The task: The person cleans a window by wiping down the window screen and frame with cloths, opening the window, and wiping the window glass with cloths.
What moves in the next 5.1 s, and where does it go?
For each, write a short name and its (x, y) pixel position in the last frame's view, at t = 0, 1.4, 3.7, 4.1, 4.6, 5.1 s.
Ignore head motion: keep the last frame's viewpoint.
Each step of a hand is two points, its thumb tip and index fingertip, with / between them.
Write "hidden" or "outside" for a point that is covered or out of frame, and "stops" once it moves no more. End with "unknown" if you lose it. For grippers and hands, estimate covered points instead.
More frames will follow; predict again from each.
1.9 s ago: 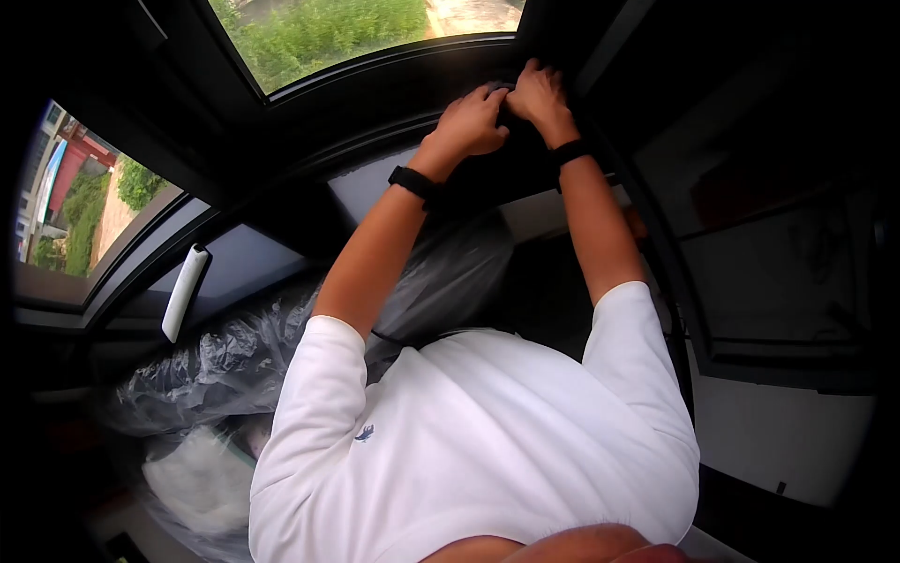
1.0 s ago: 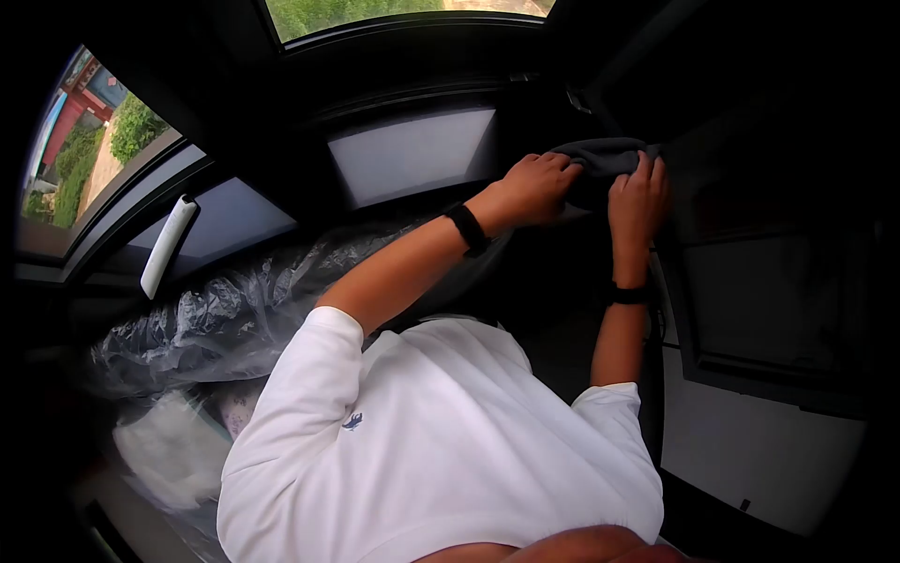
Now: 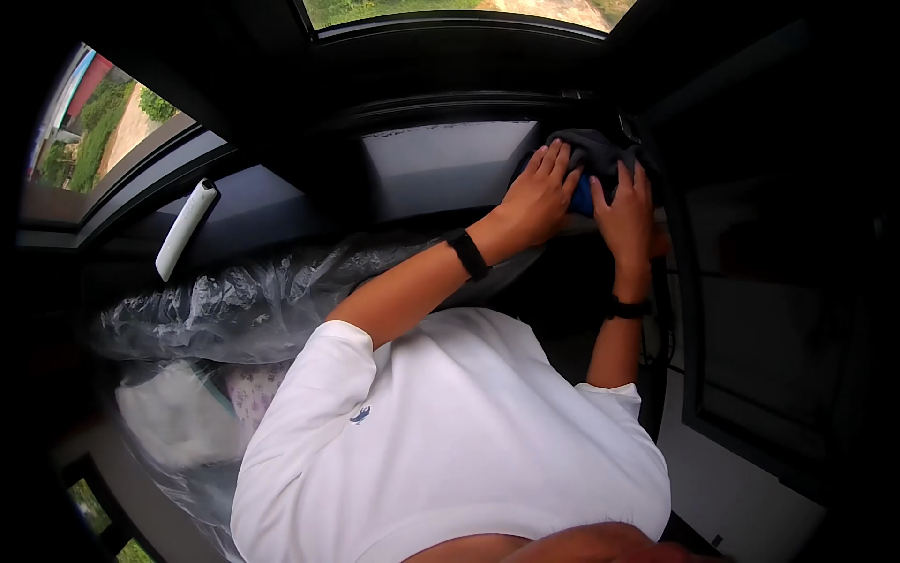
gray and blue cleaning cloth: (588, 166) (566, 172) hidden hidden hidden hidden
left hand: (574, 209)/(576, 158) (515, 198)/(540, 181) unknown
right hand: (599, 175)/(621, 156) (562, 183)/(587, 133) unknown

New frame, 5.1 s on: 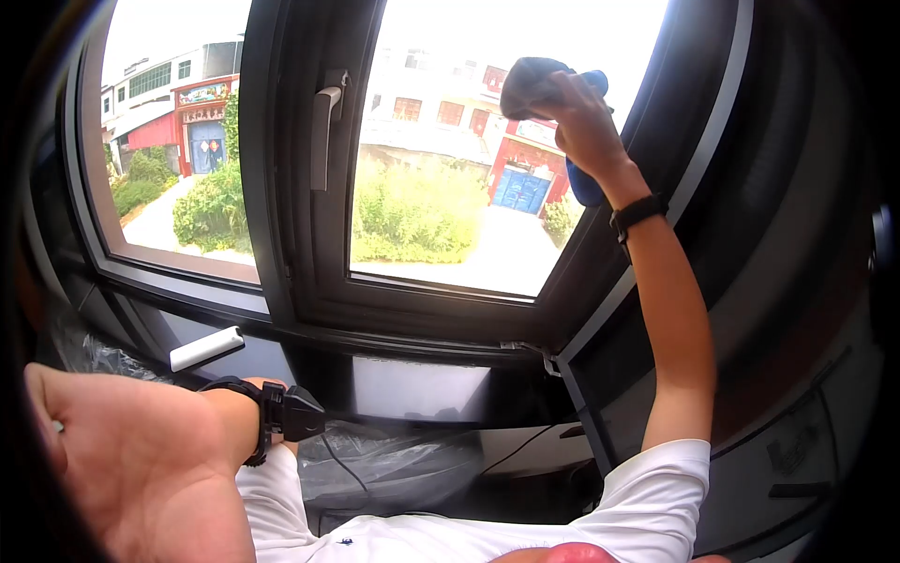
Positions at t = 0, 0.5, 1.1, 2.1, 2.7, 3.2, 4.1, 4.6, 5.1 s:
gray and blue cleaning cloth: (558, 106) (609, 137) (606, 182) (594, 131) (544, 123) (420, 127) (385, 163) (389, 105) (372, 178)
right hand: (567, 96)/(541, 80) (586, 131)/(597, 100) (591, 152)/(620, 136) (596, 91)/(619, 80) (522, 94)/(531, 65) (392, 159)/(391, 145) (371, 180)/(368, 144) (360, 110)/(377, 67) (355, 195)/(366, 157)

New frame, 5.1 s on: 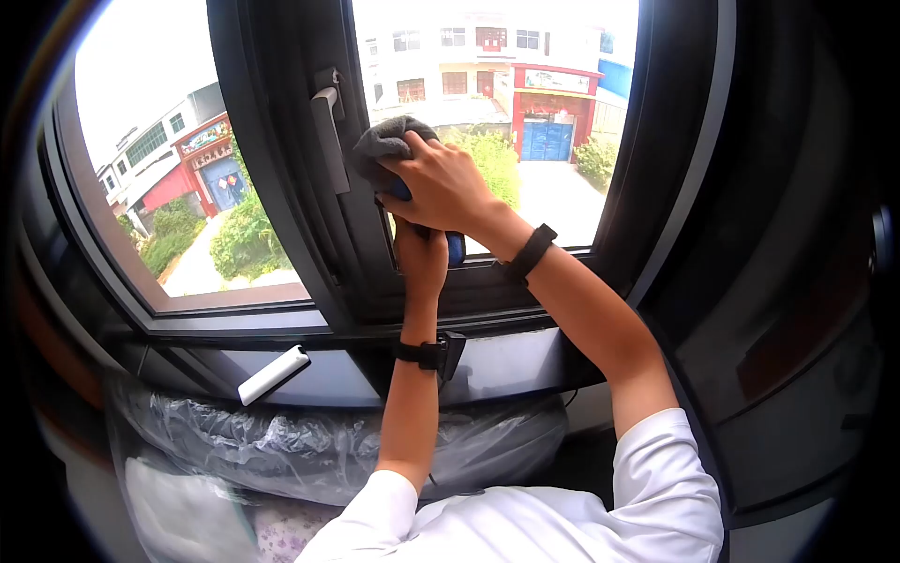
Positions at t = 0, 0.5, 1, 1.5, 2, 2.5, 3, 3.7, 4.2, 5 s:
gray and blue cleaning cloth: (399, 172) (424, 247) (431, 255) (417, 239) (406, 225) (459, 127) (586, 205) (540, 218) (575, 166) (593, 119)
left hand: (441, 208)/(410, 185) (433, 265)/(417, 239) (446, 272)/(427, 248) (433, 268)/(419, 250) (408, 256)/(408, 254) (471, 144)/(441, 101) (575, 217)/(596, 190) (512, 232)/(518, 203) (549, 191)/(548, 141) (574, 163)/(562, 107)
right hand: (387, 194)/(387, 153) (424, 256)/(422, 228) (430, 269)/(427, 241) (418, 254)/(422, 227) (395, 242)/(389, 204) (482, 122)/(493, 86) (581, 212)/(618, 184) (559, 219)/(586, 201) (577, 134)/(616, 116) (602, 99)/(607, 60)

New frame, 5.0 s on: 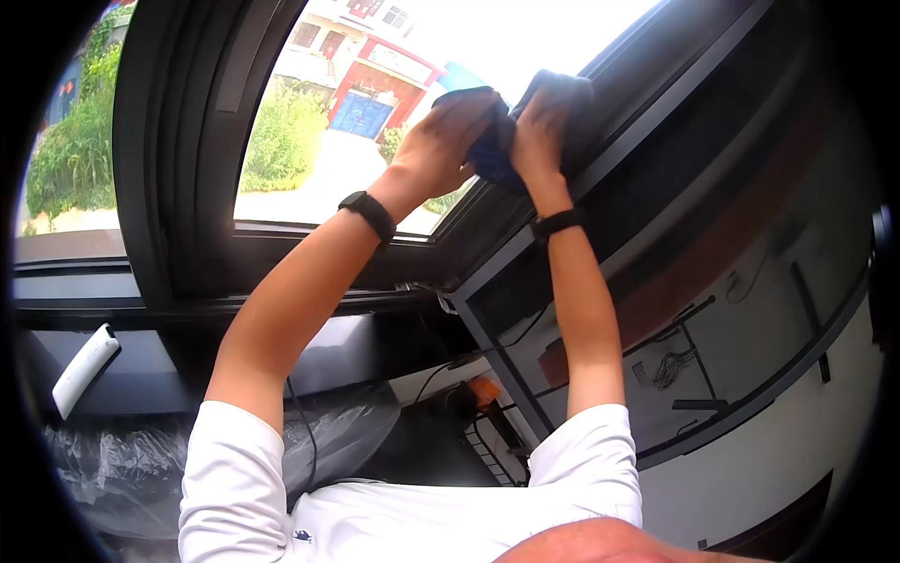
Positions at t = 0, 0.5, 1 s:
gray and blue cleaning cloth: (506, 127) (482, 100) (366, 77)
left hand: (473, 159)/(491, 106) (450, 133)/(441, 73) (339, 173)/(326, 106)
right hand: (517, 112)/(544, 84) (517, 75)/(561, 48) (359, 73)/(353, 14)

